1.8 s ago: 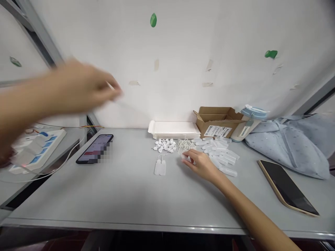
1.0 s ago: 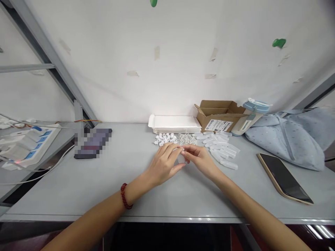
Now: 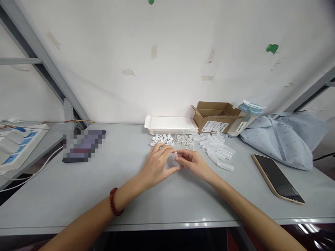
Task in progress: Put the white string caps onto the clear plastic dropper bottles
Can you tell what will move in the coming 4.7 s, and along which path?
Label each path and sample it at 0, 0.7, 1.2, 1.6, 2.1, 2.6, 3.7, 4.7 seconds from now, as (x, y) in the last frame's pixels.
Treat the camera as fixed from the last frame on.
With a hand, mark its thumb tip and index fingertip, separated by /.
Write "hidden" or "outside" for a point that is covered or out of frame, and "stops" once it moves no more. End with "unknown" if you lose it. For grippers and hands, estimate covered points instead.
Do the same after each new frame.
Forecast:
clear plastic dropper bottle: (175, 160) (167, 161) (167, 163) stops
white string cap: (175, 153) hidden hidden hidden hidden (167, 155) stops
left hand: (177, 166)/(177, 154) (169, 166)/(170, 156) (169, 169)/(168, 160) (166, 175)/(168, 157) (169, 173)/(167, 160) (159, 172)/(159, 150) (159, 172)/(158, 160) (158, 172)/(157, 158)
right hand: (176, 158)/(171, 155) (173, 165)/(168, 162) (172, 169)/(169, 164) (170, 173)/(168, 162) (170, 172)/(168, 162) (170, 173)/(167, 160) stops

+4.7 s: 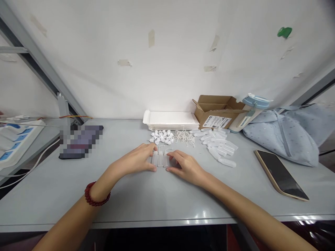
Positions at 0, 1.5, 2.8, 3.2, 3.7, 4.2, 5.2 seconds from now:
clear plastic dropper bottle: hidden hidden hidden (209, 156) (209, 156) (205, 156) (199, 150)
left hand: (157, 169)/(157, 154) (168, 167)/(171, 154) (172, 165)/(171, 155) (172, 163)/(172, 155) (172, 163)/(172, 155) (178, 152)/(179, 149) (193, 136)/(194, 139)
right hand: (168, 170)/(166, 156) (207, 144)/(204, 138) (217, 154)/(217, 154) (222, 160)/(218, 153) (229, 162)/(224, 158) (207, 157)/(208, 160) (202, 152)/(200, 153)

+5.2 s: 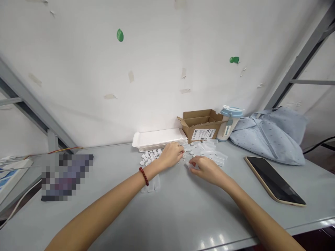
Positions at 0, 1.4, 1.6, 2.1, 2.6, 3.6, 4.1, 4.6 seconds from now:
clear plastic dropper bottle: (192, 166) (173, 177) (174, 178) (175, 179) (176, 176) (172, 178) (168, 179) (166, 179)
white string cap: (184, 151) (166, 167) (168, 166) (169, 169) (174, 168) (171, 171) (166, 172) (164, 172)
left hand: (182, 153)/(184, 155) (169, 169)/(167, 173) (171, 172)/(169, 174) (172, 179)/(173, 178) (176, 187)/(176, 171) (173, 185)/(173, 173) (168, 187)/(170, 172) (166, 185)/(168, 174)
right hand: (193, 168)/(192, 169) (176, 182)/(171, 172) (175, 182)/(172, 176) (174, 182)/(172, 178) (173, 176)/(176, 172) (170, 179)/(170, 172) (172, 184)/(167, 179) (171, 187)/(168, 182)

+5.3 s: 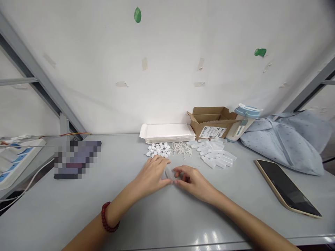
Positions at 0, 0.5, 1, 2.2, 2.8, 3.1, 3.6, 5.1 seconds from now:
clear plastic dropper bottle: (170, 173) (177, 171) (182, 169) (179, 175) (171, 172) (169, 174) stops
white string cap: (167, 165) (178, 163) (182, 162) (180, 166) (171, 164) hidden hidden (167, 164)
left hand: (172, 180)/(172, 165) (176, 178)/(183, 166) (177, 177)/(186, 168) (181, 181)/(183, 167) (174, 179)/(172, 167) (174, 181)/(171, 169) (171, 183)/(172, 169) (186, 146)/(187, 151)
right hand: (175, 181)/(172, 172) (177, 173)/(173, 167) (180, 169)/(175, 160) (179, 168)/(175, 166) (176, 180)/(172, 169) (176, 182)/(170, 172) (176, 185)/(169, 174) (209, 160)/(205, 157)

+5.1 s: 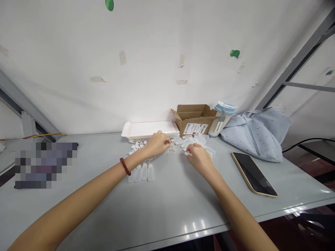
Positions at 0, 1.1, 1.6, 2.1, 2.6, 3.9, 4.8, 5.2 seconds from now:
clear plastic dropper bottle: (187, 153) (158, 168) (157, 169) (157, 170) (157, 172) (157, 171) (160, 169) (156, 170)
white string cap: (171, 143) (154, 161) (153, 160) (154, 164) (157, 162) (156, 160) (162, 161) (158, 162)
left hand: (169, 143)/(170, 148) (154, 169)/(155, 173) (152, 167)/(154, 170) (155, 171)/(158, 172) (157, 174)/(156, 169) (154, 179)/(153, 163) (163, 176)/(164, 166) (158, 177)/(161, 163)
right hand: (192, 155)/(188, 153) (160, 171)/(160, 165) (160, 171)/(158, 166) (159, 173)/(156, 168) (158, 175)/(156, 171) (157, 175)/(156, 169) (159, 168)/(159, 167) (158, 168)/(158, 168)

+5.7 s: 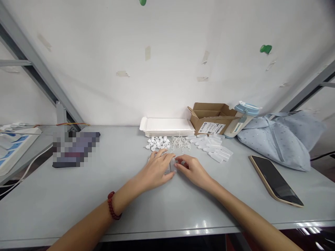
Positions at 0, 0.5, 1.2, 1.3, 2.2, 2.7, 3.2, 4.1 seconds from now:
clear plastic dropper bottle: hidden hidden hidden hidden (201, 147) (201, 147) (202, 147) (180, 161)
white string cap: hidden hidden hidden hidden (187, 135) (186, 138) (175, 146) (178, 155)
left hand: (173, 171)/(176, 158) (171, 170)/(176, 159) (177, 168)/(177, 152) (180, 161)/(180, 150) (190, 135)/(188, 136) (189, 138)/(186, 143) (176, 145)/(175, 148) (175, 160)/(180, 158)
right hand: (176, 164)/(173, 162) (176, 166)/(172, 162) (182, 158)/(180, 156) (191, 150)/(189, 149) (206, 149)/(200, 146) (208, 150)/(200, 146) (204, 149)/(199, 145) (181, 165)/(178, 159)

